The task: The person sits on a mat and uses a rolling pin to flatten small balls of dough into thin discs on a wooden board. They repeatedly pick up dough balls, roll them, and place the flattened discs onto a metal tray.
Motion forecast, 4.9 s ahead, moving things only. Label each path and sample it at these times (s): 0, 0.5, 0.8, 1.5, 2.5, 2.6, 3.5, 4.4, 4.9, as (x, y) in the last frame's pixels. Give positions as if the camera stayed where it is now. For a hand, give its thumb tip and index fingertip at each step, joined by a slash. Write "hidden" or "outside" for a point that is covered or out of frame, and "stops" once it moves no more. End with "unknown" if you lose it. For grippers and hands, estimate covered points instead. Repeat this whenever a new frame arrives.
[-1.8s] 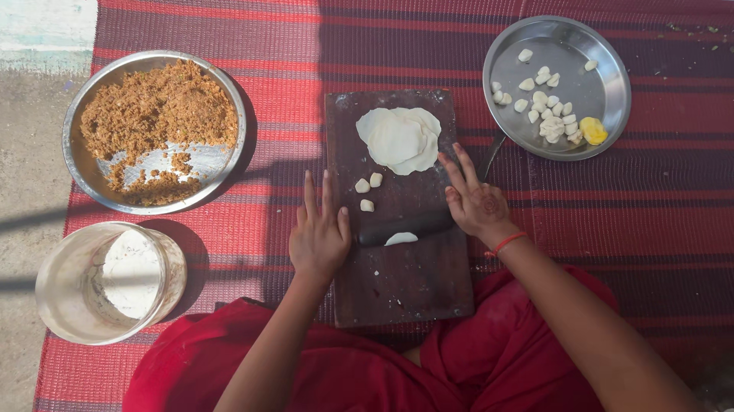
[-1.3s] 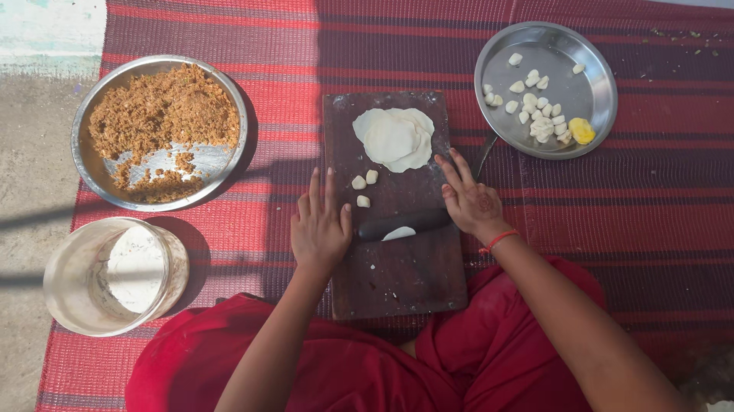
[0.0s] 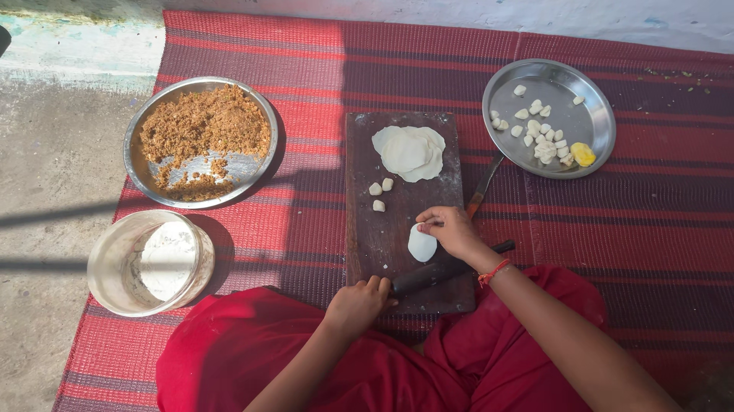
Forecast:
dark rolling pin: (431, 275) (419, 243) (414, 251) (416, 226) (430, 282) (430, 278) (434, 287) (420, 252) (413, 243)
thin dough disc: (422, 243) (407, 232) (407, 232) (407, 232) (437, 176) (417, 152) (403, 154) stops
small dough piece: (387, 184) (387, 184) (387, 184) (387, 184) (387, 184) (387, 184) (411, 244) (411, 232) (411, 232)
left hand: (396, 302)/(377, 291) (376, 231)/(358, 249) (362, 232)/(350, 204) (360, 205)/(345, 182) (400, 301)/(377, 285) (400, 297)/(375, 285) (400, 303)/(380, 291) (383, 250)/(359, 265) (364, 231)/(351, 201)
right hand: (418, 227)/(419, 222) (451, 219)/(452, 217) (461, 227)/(459, 202) (462, 200)/(464, 180) (439, 178)/(434, 170) (425, 173)/(419, 157) (414, 199)/(407, 185) (456, 228)/(450, 217) (461, 223)/(457, 191)

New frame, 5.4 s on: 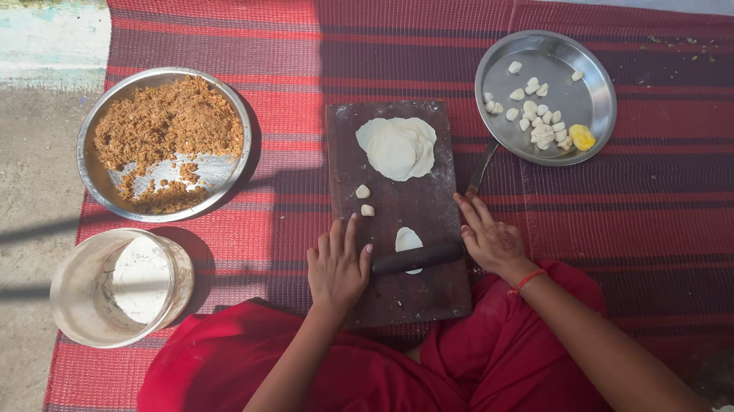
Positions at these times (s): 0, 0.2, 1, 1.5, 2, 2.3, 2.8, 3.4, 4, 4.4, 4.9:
dark rolling pin: (415, 257) (419, 279) (419, 284) (401, 245) (404, 229) (414, 283) (425, 296) (431, 296) (433, 294) (430, 299) (403, 254)
small dough piece: (409, 250) (409, 250) (409, 250) (409, 250) (409, 250) (409, 250) (394, 260) (386, 155) stops
small dough piece: (367, 211) (367, 211) (367, 211) (367, 211) (367, 211) (367, 211) (367, 211) (369, 204) (382, 256) (386, 240) (401, 246)
left hand: (368, 247)/(349, 218) (376, 281)/(358, 289) (374, 277)/(358, 302) (343, 223)/(328, 198) (349, 205)/(329, 171) (363, 278)/(349, 283) (377, 293)/(362, 311) (379, 292)/(365, 309) (379, 292)/(365, 310) (378, 296)/(363, 314) (350, 246)/(334, 270)
right hand: (466, 230)/(460, 197) (449, 242)/(455, 211) (427, 251)/(429, 241) (445, 208)/(439, 180) (448, 198)/(445, 170) (459, 258)/(456, 224) (391, 245)/(400, 232) (361, 203)/(373, 192) (348, 238)/(363, 191) (340, 221)/(360, 175) (442, 232)/(442, 219)

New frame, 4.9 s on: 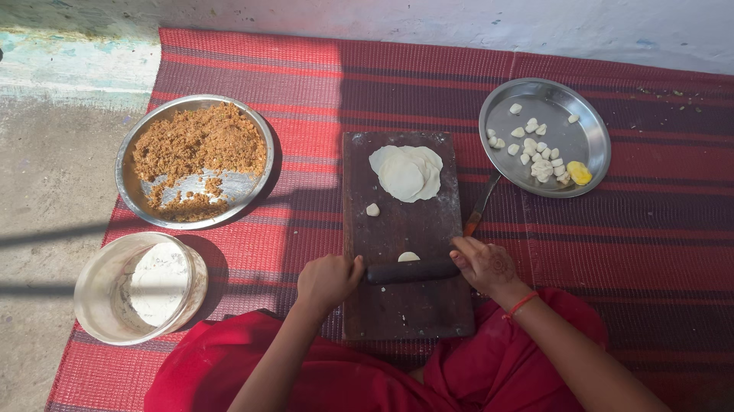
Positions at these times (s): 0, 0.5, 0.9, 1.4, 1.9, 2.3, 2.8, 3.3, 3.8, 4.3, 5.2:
dark rolling pin: (411, 270) (411, 253) (415, 243) (431, 299) (432, 312) (408, 256) (406, 254) (411, 255) (416, 285) (419, 293) (425, 301)
small dough piece: (408, 260) (408, 260) (408, 260) (404, 268) (405, 282) (399, 263) (399, 263) (399, 263) (401, 283) (395, 171) (392, 176)
small dough piece: (373, 209) (373, 209) (373, 209) (373, 209) (373, 209) (373, 209) (373, 209) (373, 209) (373, 209) (373, 209) (387, 257)
left hand: (359, 259)/(343, 283) (359, 234)/(347, 201) (366, 217)/(352, 183) (387, 302)/(372, 320) (386, 306)/(370, 322) (356, 238)/(345, 258) (354, 235)/(340, 201) (360, 241)/(340, 212) (374, 288)/(355, 295) (397, 311)/(366, 304) (398, 316)/(366, 305)
right hand: (448, 251)/(449, 239) (454, 233)/(450, 203) (459, 222)/(456, 190) (408, 270)/(414, 239) (401, 279)/(402, 272) (453, 231)/(450, 219) (449, 228)/(444, 202) (453, 227)/(452, 203) (409, 300)/(409, 281) (400, 190)/(396, 177) (354, 229)/(367, 194)

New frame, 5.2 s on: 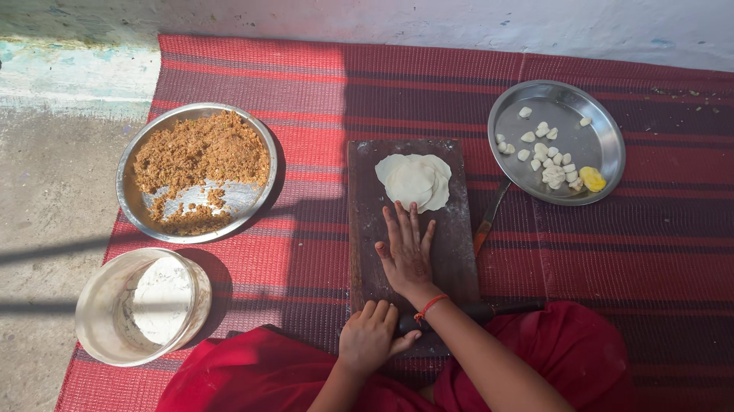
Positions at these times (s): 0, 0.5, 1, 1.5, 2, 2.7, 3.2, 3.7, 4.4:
dark rolling pin: (447, 317) (448, 318) (443, 317) (443, 315) (444, 316) (416, 260) (421, 284) (423, 269) (433, 303)
small dough piece: (408, 272) (409, 259) (412, 275) (414, 277) (416, 278) (424, 278) stops
left hand: (420, 333)/(387, 321) (422, 332)/(391, 322) (420, 333)/(388, 324) (422, 332)/(389, 326) (423, 333)/(388, 327) (367, 233)/(353, 235) (373, 261)/(360, 228) (376, 255)/(363, 222) (392, 304)/(375, 320)
right hand: (375, 244)/(387, 207) (374, 232)/(389, 193) (413, 296)/(407, 276) (409, 301)/(410, 278) (409, 301)/(410, 277) (465, 239)/(467, 226) (466, 258)/(460, 227) (469, 250)/(464, 217) (441, 268)/(449, 242)

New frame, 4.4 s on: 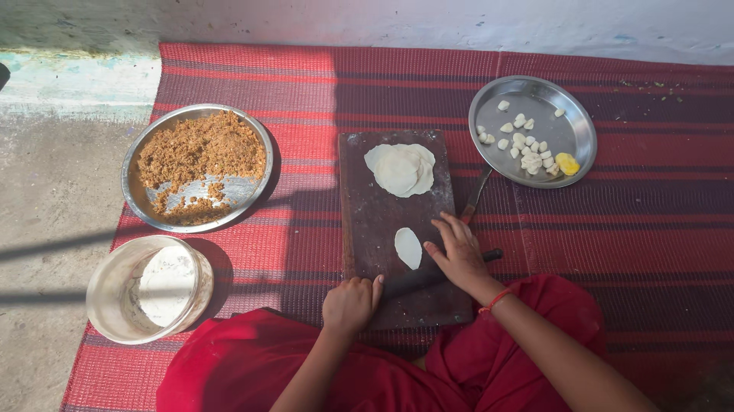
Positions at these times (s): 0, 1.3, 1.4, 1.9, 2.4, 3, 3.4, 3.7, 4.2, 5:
dark rolling pin: (420, 278) (412, 282) (412, 261) (412, 256) (413, 273) (420, 260) (420, 250) (428, 277) (436, 292) (436, 292)
small dough piece: (408, 248) (408, 248) (408, 248) (408, 248) (408, 248) (408, 248) (408, 248) (408, 248) (406, 261) (393, 167)
left hand: (381, 280)/(366, 297) (368, 268)/(353, 292) (363, 244)/(350, 266) (361, 237)/(344, 210) (365, 257)/(351, 223) (372, 258)/(362, 225) (368, 245)/(353, 231) (384, 278)/(373, 294) (387, 284)/(377, 301) (387, 283)/(377, 302)
right hand: (427, 245)/(434, 221) (431, 257)/(433, 247) (448, 238)/(449, 227) (453, 232)/(446, 210) (455, 255)/(447, 229) (461, 231)/(452, 206) (461, 221)/(457, 200) (430, 246)/(438, 223) (400, 258)/(406, 253) (394, 159)/(422, 154)

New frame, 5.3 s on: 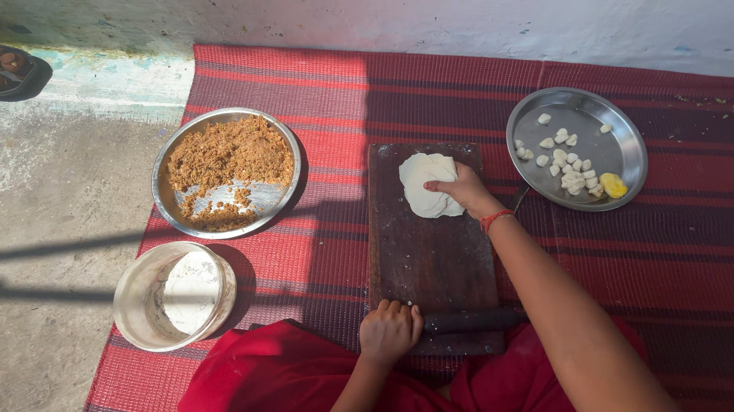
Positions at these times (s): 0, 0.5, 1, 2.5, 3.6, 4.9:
dark rolling pin: (466, 319) (468, 322) (434, 251) (458, 269) (464, 268) (449, 247)
stack of dough discs: (431, 184) (454, 196) (458, 191) (647, 289) hidden hidden
steel plate of dough pieces: (577, 150) (577, 150) (577, 150) (577, 150) (578, 150) (549, 218)
left hand: (414, 308)/(402, 326) (413, 308)/(401, 326) (408, 275)/(398, 301) (431, 294)/(404, 307) (437, 294)/(409, 310) (418, 286)/(402, 304)
right hand: (426, 187)/(433, 170) (459, 175)/(456, 170) (472, 165)/(469, 152) (671, 272)/(659, 257) (516, 200)/(539, 190) (475, 238)/(489, 223)

